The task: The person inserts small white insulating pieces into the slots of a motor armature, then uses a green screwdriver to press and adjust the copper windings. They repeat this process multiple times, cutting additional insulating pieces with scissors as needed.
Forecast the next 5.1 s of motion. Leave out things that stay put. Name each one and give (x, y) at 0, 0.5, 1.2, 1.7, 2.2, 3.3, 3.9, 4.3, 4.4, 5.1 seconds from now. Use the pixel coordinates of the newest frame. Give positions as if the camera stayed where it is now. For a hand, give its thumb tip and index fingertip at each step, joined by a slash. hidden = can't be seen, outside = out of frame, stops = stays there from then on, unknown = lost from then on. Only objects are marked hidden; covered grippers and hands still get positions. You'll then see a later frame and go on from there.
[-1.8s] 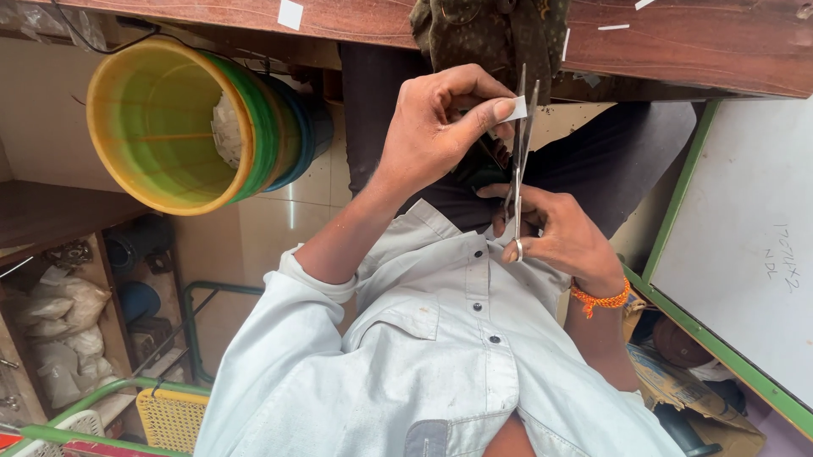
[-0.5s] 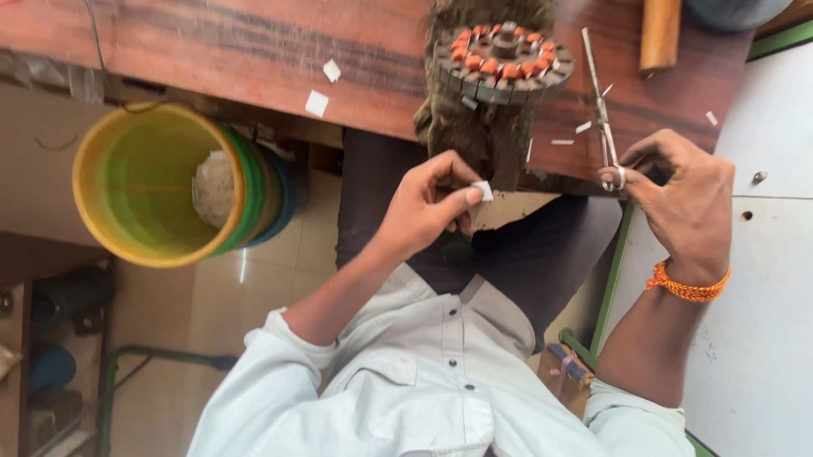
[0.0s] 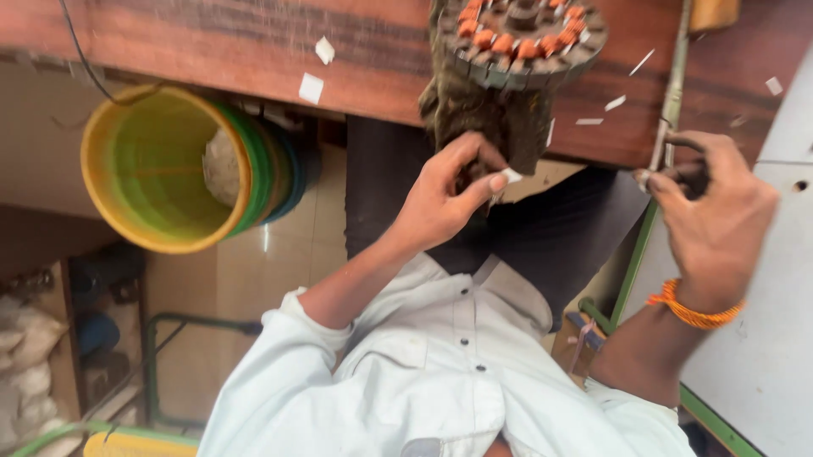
small white insulating piece: (511, 176) (524, 180) (533, 199) (658, 195) (706, 211) (722, 198) (723, 179) (747, 204) (761, 213) (676, 201)
motor armature with copper windings: (522, 33) (522, 33) (522, 33) (529, 30) (490, 29) (486, 8) (484, 9) (488, 5) (481, 5) outside
left hand: (503, 181)/(498, 175) (512, 181)/(520, 169) (519, 190)/(520, 174) (509, 76)/(532, 40) (481, 75)/(482, 55) (497, 50)/(482, 11) (506, 62)/(505, 39) (495, 60)/(505, 27) (494, 55)/(501, 21) (503, 10)/outside
right hand: (648, 172)/(675, 141) (668, 172)/(687, 141) (547, 198)/(555, 189) (664, 195)/(677, 201) (708, 214)/(709, 212) (725, 202)/(735, 205) (732, 182)/(739, 186) (758, 207)/(765, 208) (767, 214)/(772, 214) (678, 206)/(691, 196)

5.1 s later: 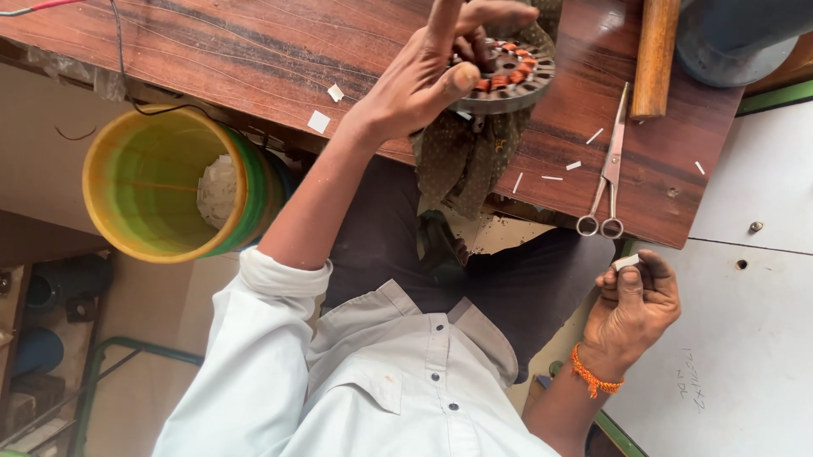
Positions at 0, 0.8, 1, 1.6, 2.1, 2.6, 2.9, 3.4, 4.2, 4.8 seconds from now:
small white insulating piece: (626, 261) (501, 267) (489, 257) (465, 263) (469, 269) (495, 259) (475, 263) (475, 275) (469, 253) (482, 276)
motor armature with copper windings: (498, 72) (498, 96) stops
left hand: (476, 81)/outside (509, 273)/(509, 259) (486, 264)/(487, 255) (459, 268)/(462, 263) (468, 274)/(470, 259) (476, 255)/(488, 247) (476, 270)/(476, 258) (469, 278)/(468, 265) (475, 264)/(473, 243) (479, 282)/(487, 263)
right hand: (627, 266)/(639, 259) (506, 267)/(517, 263) (493, 260)/(501, 257) (469, 263)/(480, 253) (480, 264)/(486, 254) (494, 256)/(508, 249) (474, 255)/(490, 260) (473, 274)/(488, 264) (477, 249)/(487, 248) (492, 271)/(493, 268)

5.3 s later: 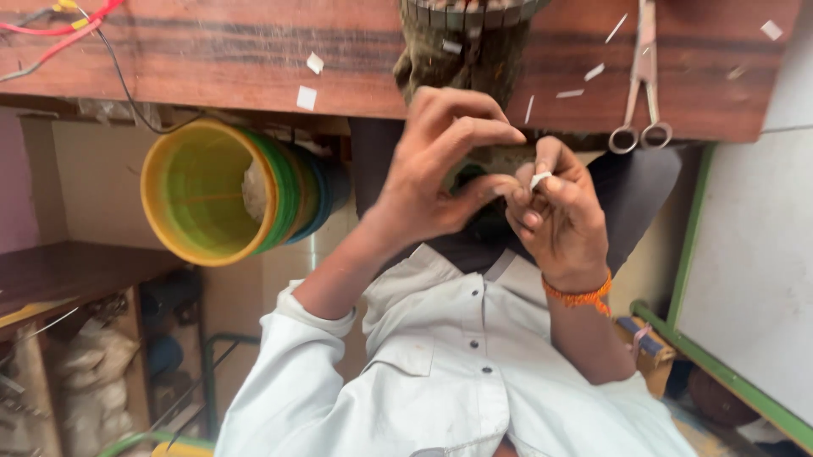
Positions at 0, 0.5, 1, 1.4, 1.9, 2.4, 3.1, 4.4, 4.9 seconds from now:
small white insulating piece: (540, 180) (637, 167) (546, 63) (518, 43) (509, 61) (497, 78) (561, 33) (567, 44) (566, 37)
motor armature with copper windings: (473, 9) outside (492, 17) (487, 4) outside (479, 21) (513, 19) (538, 16) (543, 18)
left hand: (514, 175)/(508, 138) outside (495, 37)/outside (491, 36)/outside (495, 19)/outside (482, 35)/outside (515, 49)/(501, 9) (531, 69)/(509, 43) (527, 70)/(517, 42)
right hand: (552, 178)/(549, 177) (640, 172)/(641, 160) (558, 55)/(571, 55) (523, 33)/(537, 37) (507, 49)/(524, 46) (502, 62)/(514, 64) (566, 20)/(585, 18) (568, 39)/(579, 39) (568, 44)/(574, 36)

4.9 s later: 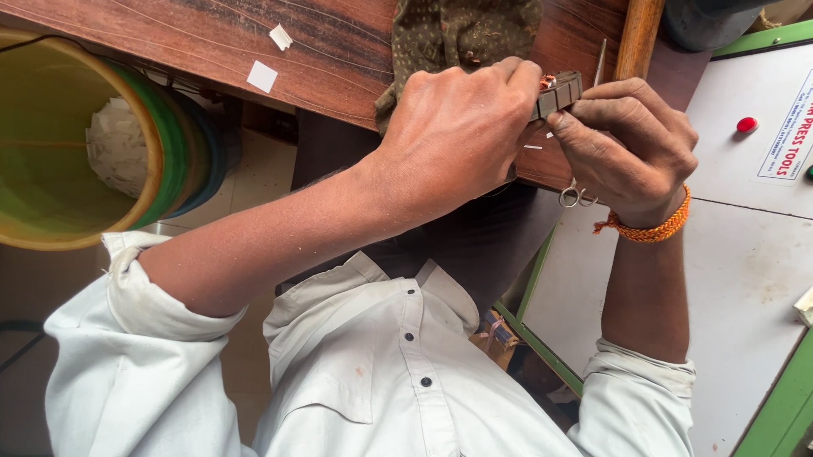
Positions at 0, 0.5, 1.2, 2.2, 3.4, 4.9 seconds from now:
small white insulating piece: (543, 107) (545, 101) (530, 107) hidden (576, 98) hidden
motor armature with copper windings: (549, 98) (519, 84) (522, 86) (574, 85) (576, 79) (573, 70)
left hand: (504, 124)/(504, 98) (512, 105)/(500, 76) (502, 108)/(485, 88) (524, 114)/(517, 93) (530, 104)/(514, 89) (526, 119)/(517, 86)
right hand: (546, 116)/(559, 116) (547, 87)/(569, 94) (537, 89)/(552, 103) (559, 107)/(572, 110) (579, 82)/(598, 86) (549, 105)/(568, 96)

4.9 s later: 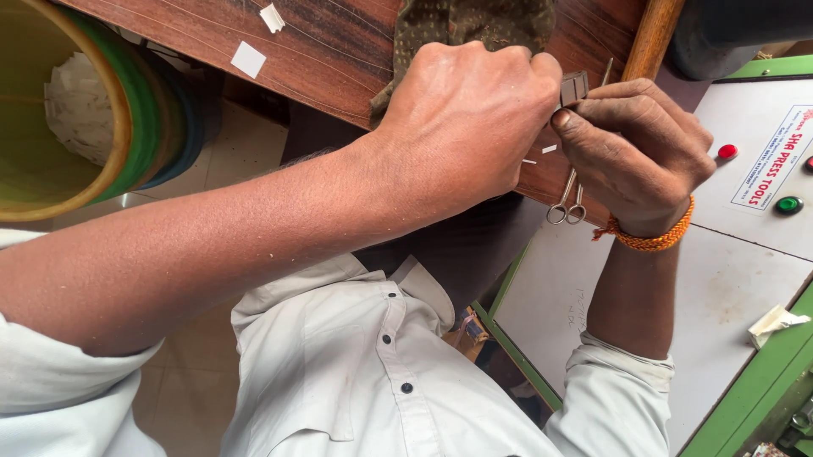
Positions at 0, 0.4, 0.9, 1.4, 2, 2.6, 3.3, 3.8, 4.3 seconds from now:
small white insulating piece: hidden hidden hidden hidden hidden hidden (544, 124) (481, 137) (477, 166)
motor armature with copper windings: (570, 89) (575, 88) (578, 77) (603, 72) (596, 79) (614, 83) (555, 110) (475, 123) (473, 149)
left hand: (518, 132)/(513, 99) (520, 132)/(516, 99) (529, 136)/(519, 99) (549, 125)/(544, 102) (549, 133)/(549, 97) (555, 121)/(548, 103) (517, 132)/(507, 99) (478, 153)/(474, 102) (469, 167)/(468, 125)
right hand: (543, 122)/(564, 117) (549, 118)/(570, 113) (555, 105)/(568, 103) (577, 96)/(584, 97) (587, 106)/(590, 106) (596, 114)/(595, 111) (536, 139)/(575, 73) (493, 163)/(509, 99) (470, 167)/(491, 126)

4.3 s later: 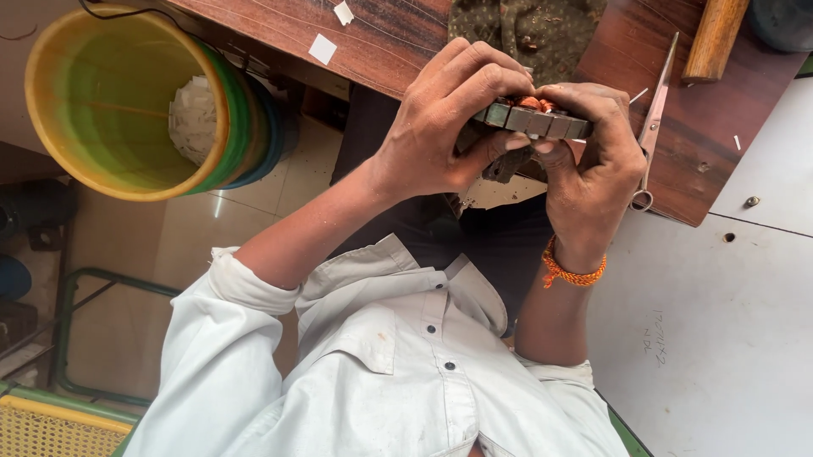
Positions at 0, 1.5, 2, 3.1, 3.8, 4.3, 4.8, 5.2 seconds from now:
motor armature with copper windings: (531, 119) (563, 78) (574, 80) (532, 149) (532, 142) (542, 148) (537, 141) (542, 159)
left hand: (527, 140)/(525, 92) (559, 107)/(560, 56) (552, 110)/(563, 61) (525, 174)/(536, 121) (527, 172)/(518, 131) (528, 173)/(549, 143) (518, 167)/(554, 143) (533, 183)/(540, 138)
right hand: (526, 136)/(551, 98) (603, 114)/(619, 95) (617, 126)/(610, 80) (539, 165)/(566, 137) (544, 162)/(568, 141) (541, 169)/(571, 139) (551, 161)/(570, 144) (560, 169)/(574, 156)

